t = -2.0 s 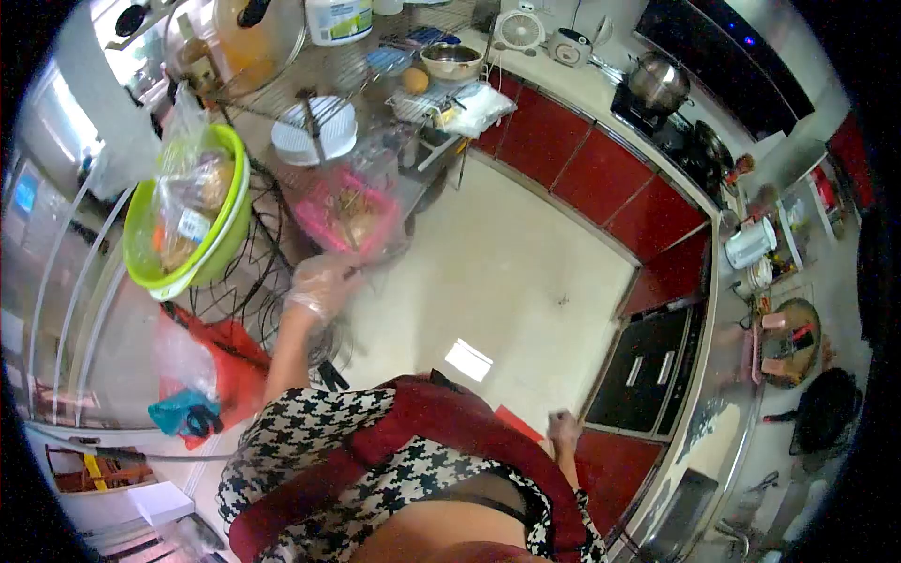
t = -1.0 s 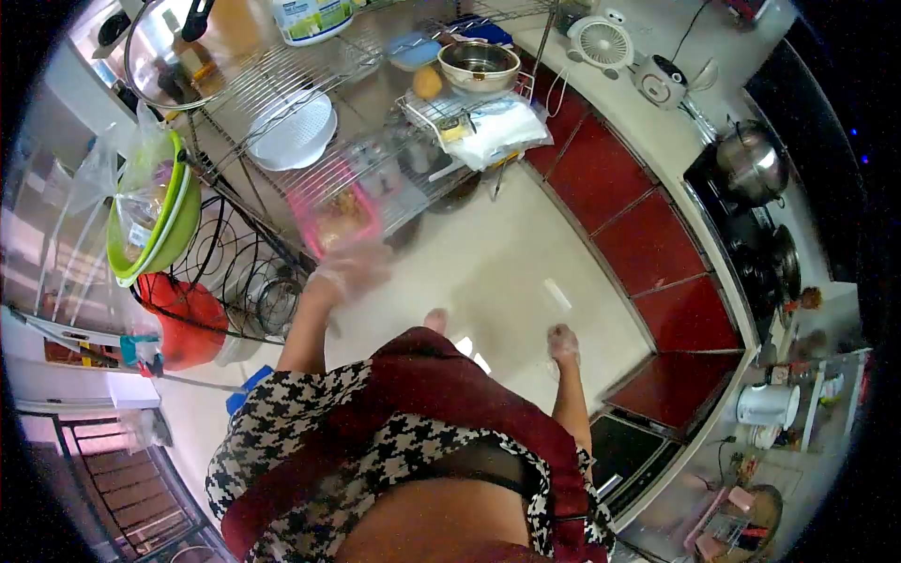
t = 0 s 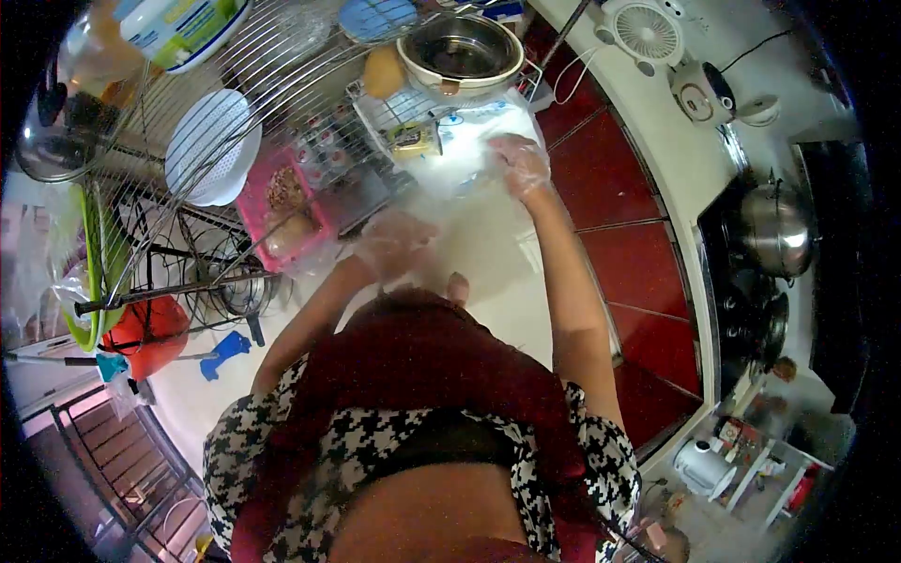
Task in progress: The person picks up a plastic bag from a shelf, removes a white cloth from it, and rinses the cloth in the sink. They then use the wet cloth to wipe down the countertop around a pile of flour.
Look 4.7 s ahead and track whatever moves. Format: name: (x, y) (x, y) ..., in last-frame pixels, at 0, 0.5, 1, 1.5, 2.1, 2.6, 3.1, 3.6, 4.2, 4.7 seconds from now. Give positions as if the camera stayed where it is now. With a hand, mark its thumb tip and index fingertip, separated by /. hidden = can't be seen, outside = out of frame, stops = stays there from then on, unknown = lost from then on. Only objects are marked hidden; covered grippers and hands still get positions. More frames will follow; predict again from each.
clear plastic bag with blue print: (474, 144) (502, 132) (504, 131) (498, 131) (496, 130) (497, 126) (497, 128) (496, 127) (494, 128) (508, 125)
left hand: (429, 253)/(431, 232) (486, 197)/(481, 164) (482, 139)/(473, 141) (469, 140)/(459, 141) (469, 145)/(458, 148) (466, 145)/(457, 147) (464, 148)/(455, 149) (459, 148)/(451, 149) (453, 157)/(456, 142) (466, 171)/(470, 153)
right hand: (496, 158)/(494, 145) (538, 183)/(542, 173) (509, 172)/(508, 138) (500, 175)/(495, 162) (492, 169)/(488, 163) (488, 165)/(488, 158) (474, 171)/(474, 161) (474, 170)/(475, 164) (467, 168)/(464, 164) (471, 169)/(467, 156)

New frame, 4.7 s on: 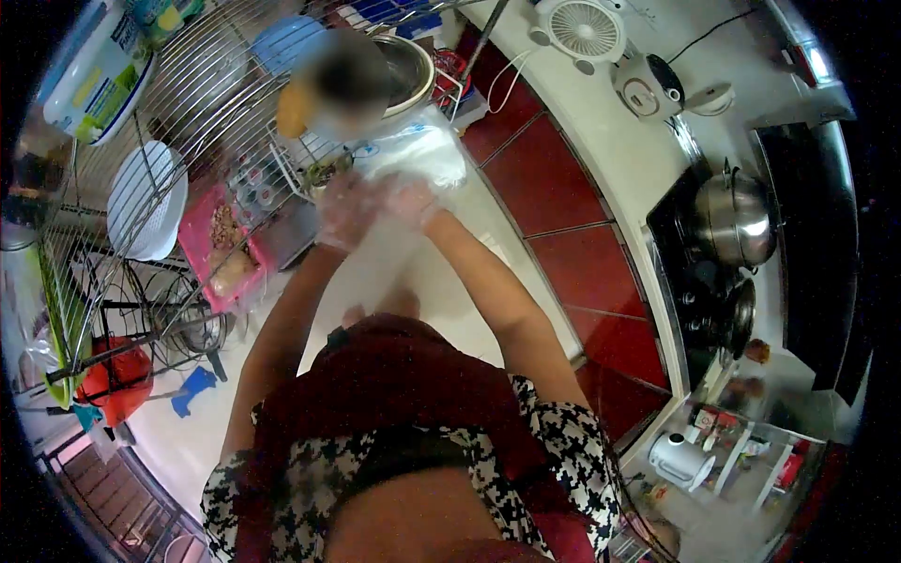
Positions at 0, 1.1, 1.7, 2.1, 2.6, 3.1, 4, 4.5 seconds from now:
left hand: (376, 206)/(377, 188) (388, 215)/(393, 198) (362, 222)/(364, 213) (363, 227)/(364, 215) (358, 222)/(362, 214) (362, 220)/(367, 213) (371, 222)/(377, 205) (371, 221)/(378, 198)
right hand: (383, 201)/(380, 187) (397, 207)/(393, 191) (392, 193)/(391, 183) (387, 203)/(379, 193) (397, 179)/(397, 173) (395, 204)/(390, 195) (396, 193)/(394, 188) (396, 187)/(396, 184)

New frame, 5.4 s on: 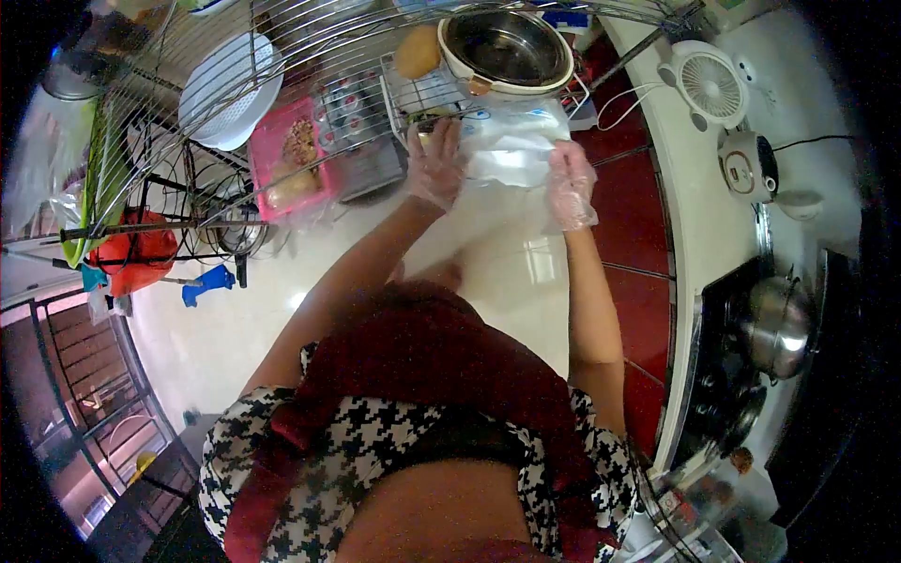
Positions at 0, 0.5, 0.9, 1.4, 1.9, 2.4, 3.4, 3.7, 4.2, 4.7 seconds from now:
white cloth: (515, 148) (600, 194) (635, 241) (631, 334) (558, 417) (503, 489) outside outside outside outside
clear plastic bag with blue print: (510, 138) (502, 150) (524, 158) (521, 168) (521, 168) (521, 168) hidden hidden hidden hidden
left hand: (460, 163)/(457, 146) (470, 187)/(471, 155) (549, 218)/(567, 201) (631, 310)/(627, 336) (553, 408)/(558, 390) (501, 494)/(505, 485) outside/(455, 561) outside outside outside
right hand: (552, 155)/(554, 150) (666, 214)/(648, 202) (697, 268)/(689, 264) (641, 342)/(646, 349) (524, 414)/(539, 424) (479, 483)/(479, 485) (446, 556)/(436, 556) (439, 556)/(433, 562) outside outside

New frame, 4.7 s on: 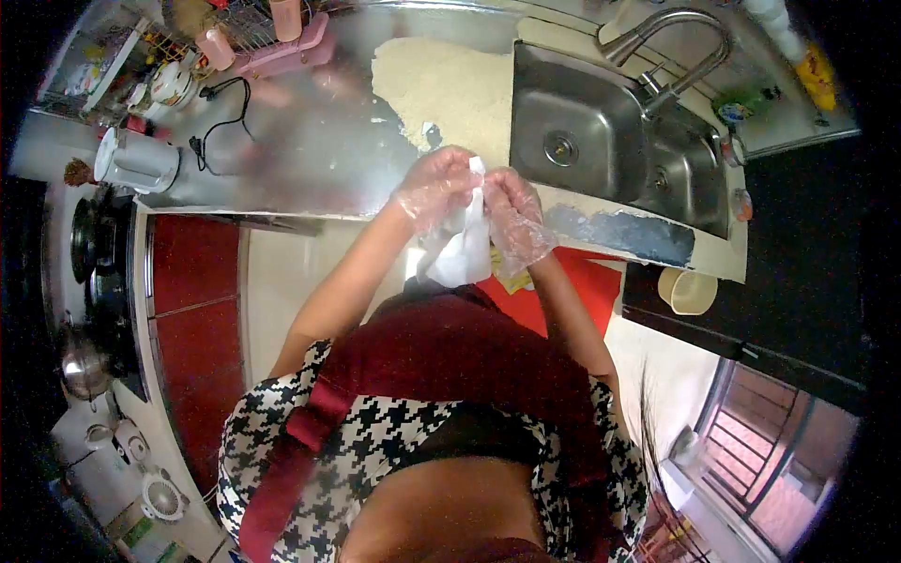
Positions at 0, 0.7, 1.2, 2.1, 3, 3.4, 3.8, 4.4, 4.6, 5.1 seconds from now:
white cloth: (466, 236) (515, 151) (568, 127) (587, 96) (592, 90) (596, 94) (587, 82) (577, 103) (577, 107) (567, 116)
left hand: (476, 176)/(475, 164) (533, 118)/(530, 117) (558, 106)/(557, 105) (571, 67)/(582, 72) (587, 73)/(585, 72) (587, 71)/(585, 70) (581, 72)/(584, 70) (567, 77)/(563, 74) (573, 89)/(565, 90) (560, 98)/(550, 98)
right hand: (485, 192)/(485, 190) (546, 128)/(549, 126) (631, 92)/(634, 92) (592, 98)/(596, 78) (626, 64)/(626, 64) (642, 73)/(644, 70) (610, 86)/(607, 85) (580, 84)/(571, 85) stops

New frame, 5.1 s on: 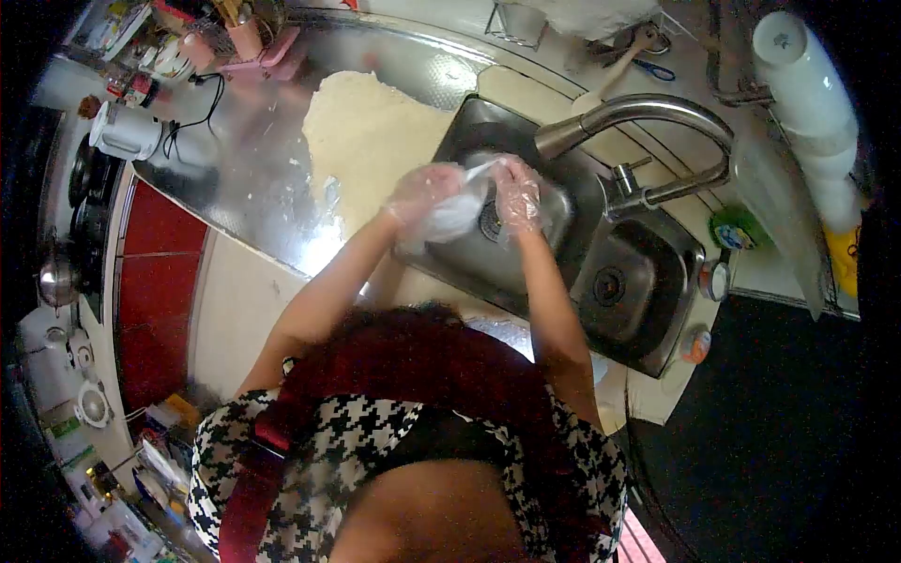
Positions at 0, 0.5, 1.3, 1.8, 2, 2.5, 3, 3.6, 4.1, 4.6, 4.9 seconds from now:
white cloth: (462, 205) (391, 216) (322, 240) (326, 234) (324, 235) (330, 225) (334, 223) (341, 223) (343, 221) (350, 216) (352, 213)
left hand: (454, 183)/(455, 177) (373, 197)/(376, 204) (308, 210)/(317, 209) (310, 213)/(314, 213) (310, 216)/(319, 207) (319, 218)/(326, 212) (327, 220)/(329, 222) (332, 225)/(333, 220) (338, 230)/(335, 224) (342, 223)/(335, 218) (349, 218)/(341, 214)
right hand: (495, 164)/(491, 164) (386, 182)/(390, 177) (315, 226)/(319, 214) (327, 226)/(331, 224) (319, 224)/(327, 223) (335, 218)/(337, 218) (337, 217)/(342, 220) (344, 219)/(348, 221) (349, 221)/(352, 223) (351, 215)/(356, 217) (352, 214)/(357, 210)

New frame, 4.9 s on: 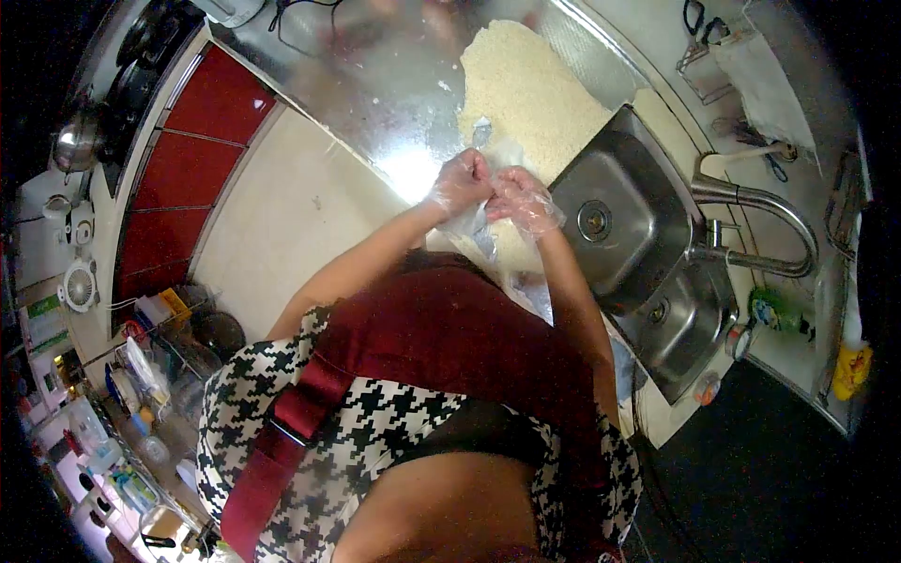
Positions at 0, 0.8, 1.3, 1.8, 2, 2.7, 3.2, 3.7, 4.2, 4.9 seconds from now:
right hand: (497, 182)/(496, 178) (502, 188)/(512, 177) (506, 186)/(518, 174) (503, 185)/(514, 175) stops

